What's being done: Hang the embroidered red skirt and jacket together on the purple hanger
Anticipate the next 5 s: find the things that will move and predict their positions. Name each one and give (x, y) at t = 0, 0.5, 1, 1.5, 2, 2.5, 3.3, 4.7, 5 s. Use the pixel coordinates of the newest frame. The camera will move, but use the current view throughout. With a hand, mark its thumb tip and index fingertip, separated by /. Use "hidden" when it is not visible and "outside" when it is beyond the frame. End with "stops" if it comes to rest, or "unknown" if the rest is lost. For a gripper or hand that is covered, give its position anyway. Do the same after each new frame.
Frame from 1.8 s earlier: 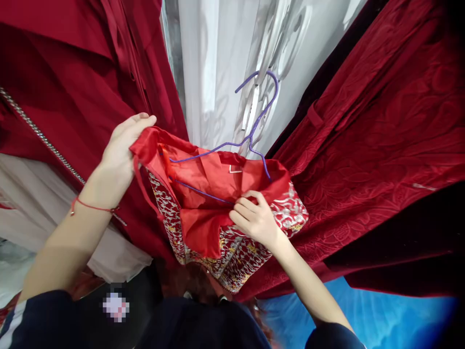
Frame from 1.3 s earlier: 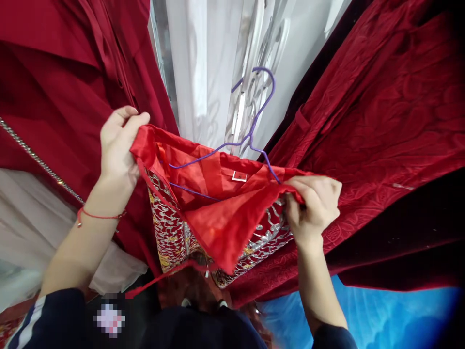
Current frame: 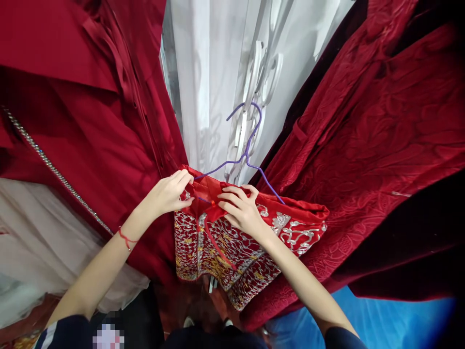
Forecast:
embroidered red skirt: (236, 238) (238, 242) (239, 248) (238, 240) (226, 242) (223, 236) (227, 228) (230, 221) (234, 216)
left hand: (196, 195)/(191, 188) (206, 202)/(206, 199) (205, 208)/(223, 213) (206, 209)/(206, 209) (206, 148)/(206, 155) (210, 187)/(207, 176) (211, 189)/(207, 180) (196, 215)/(196, 220) (195, 236)/(196, 232)
right hand: (221, 208)/(217, 207) (223, 198)/(221, 199) (226, 200)/(223, 203) (225, 198)/(223, 200) (221, 193)/(223, 197) (210, 216)/(211, 213) (194, 232)/(196, 240) (195, 238)/(195, 245) (193, 237)/(194, 242)

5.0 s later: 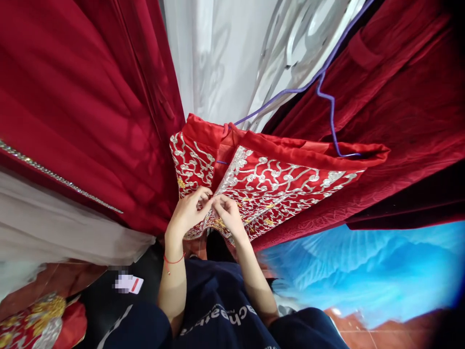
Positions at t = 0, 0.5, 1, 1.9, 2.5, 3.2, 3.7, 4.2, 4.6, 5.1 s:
embroidered red skirt: (258, 174) (255, 176) (258, 179) (255, 191) (256, 187) (251, 189) (257, 189) (254, 177) (259, 185) (264, 187)
left hand: (212, 199)/(212, 195) (203, 207)/(202, 204) (201, 210)/(205, 204) (212, 209)/(211, 206) (212, 204)/(210, 204) (173, 150)/(168, 142) (186, 131)/(181, 126) (169, 109)/(175, 123) (197, 100)/(196, 125) (248, 113)/(244, 118)
right hand: (211, 200)/(210, 205) (204, 207)/(206, 215) (203, 208)/(200, 211) (219, 179)/(214, 183) (233, 151)/(223, 160) (414, 199)/(384, 198) (366, 172)/(371, 167) (384, 149)/(369, 152) (364, 158)/(369, 156) (359, 159)/(371, 155)

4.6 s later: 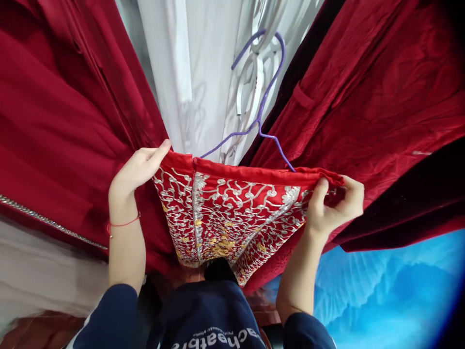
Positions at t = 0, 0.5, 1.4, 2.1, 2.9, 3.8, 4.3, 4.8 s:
embroidered red skirt: (232, 211) (237, 214) (230, 220) (228, 223) (232, 227) (238, 229) (240, 225) (228, 226)
left hand: (170, 143)/(173, 160) (211, 151)/(210, 154) (187, 238)/(171, 214) (166, 254)/(176, 238) (164, 233)/(172, 222) (185, 177)/(190, 178) (182, 168)/(184, 169) (186, 181)/(190, 183)
right hand: (322, 181)/(328, 178) (320, 181)/(329, 177) (259, 229)/(254, 224) (187, 210)/(181, 210) (190, 219)/(195, 207) (181, 193)/(184, 194) (193, 170)/(193, 173) (186, 173)/(188, 183)

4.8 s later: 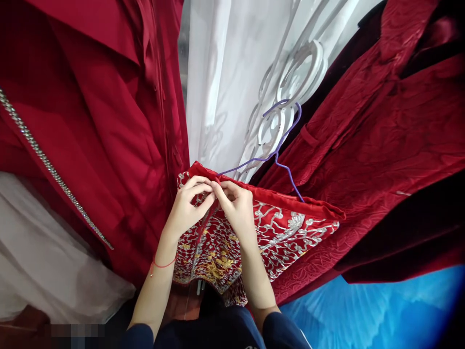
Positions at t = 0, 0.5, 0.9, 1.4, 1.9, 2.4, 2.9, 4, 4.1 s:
left hand: (214, 190)/(216, 192) (221, 184)/(211, 178) (216, 174)/(200, 173) (216, 173)/(201, 172) (217, 165)/(204, 168) (204, 171)/(204, 171) (202, 173)/(195, 173) (206, 177)/(200, 178) (207, 178)/(198, 177)
right hand: (215, 184)/(213, 192) (235, 187)/(227, 188) (242, 201)/(236, 205) (275, 209)/(266, 215) (285, 219)/(277, 231) (327, 208)/(327, 203) (326, 199)/(320, 205) (313, 209)/(315, 201) (310, 209)/(312, 201)

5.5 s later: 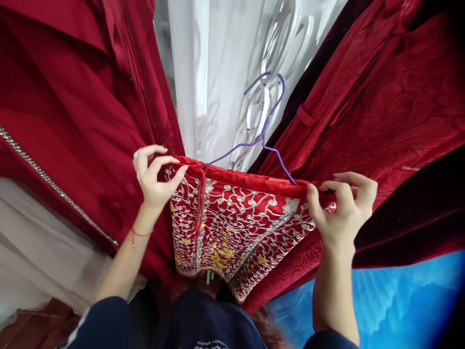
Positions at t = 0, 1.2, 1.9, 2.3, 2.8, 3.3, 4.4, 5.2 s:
left hand: (185, 168)/(176, 169) (194, 223)/(199, 223) (195, 240)/(203, 231) (183, 231)/(193, 223) (194, 197)/(202, 194) (201, 196)/(200, 192) (184, 215)/(187, 223) (184, 207)/(182, 220)
right hand: (310, 187)/(317, 187) (198, 239)/(196, 246) (187, 247)/(192, 233) (184, 248)/(185, 254) (188, 274)/(193, 278) (221, 194)/(215, 207) (181, 213)/(191, 221) (195, 200)/(192, 198)

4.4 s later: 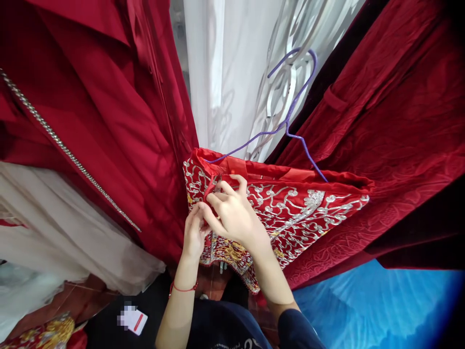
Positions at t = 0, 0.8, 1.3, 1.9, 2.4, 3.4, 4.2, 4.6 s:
embroidered red skirt: (263, 218) (261, 212) (258, 209) (262, 206) (266, 210) (256, 212) (266, 207) (264, 211)
left hand: (204, 205)/(205, 214) (202, 198)/(201, 211) (199, 199)/(202, 210) (219, 204)/(218, 196) (217, 222)/(220, 224) (205, 174)/(206, 173) (218, 174)/(220, 182) (214, 178)/(216, 183)
right hand: (202, 203)/(210, 211) (214, 191)/(211, 189) (226, 199)/(217, 201) (225, 215)/(218, 192) (215, 216)/(214, 212) (242, 190)/(249, 180) (222, 180)/(221, 175) (230, 181)/(226, 183)

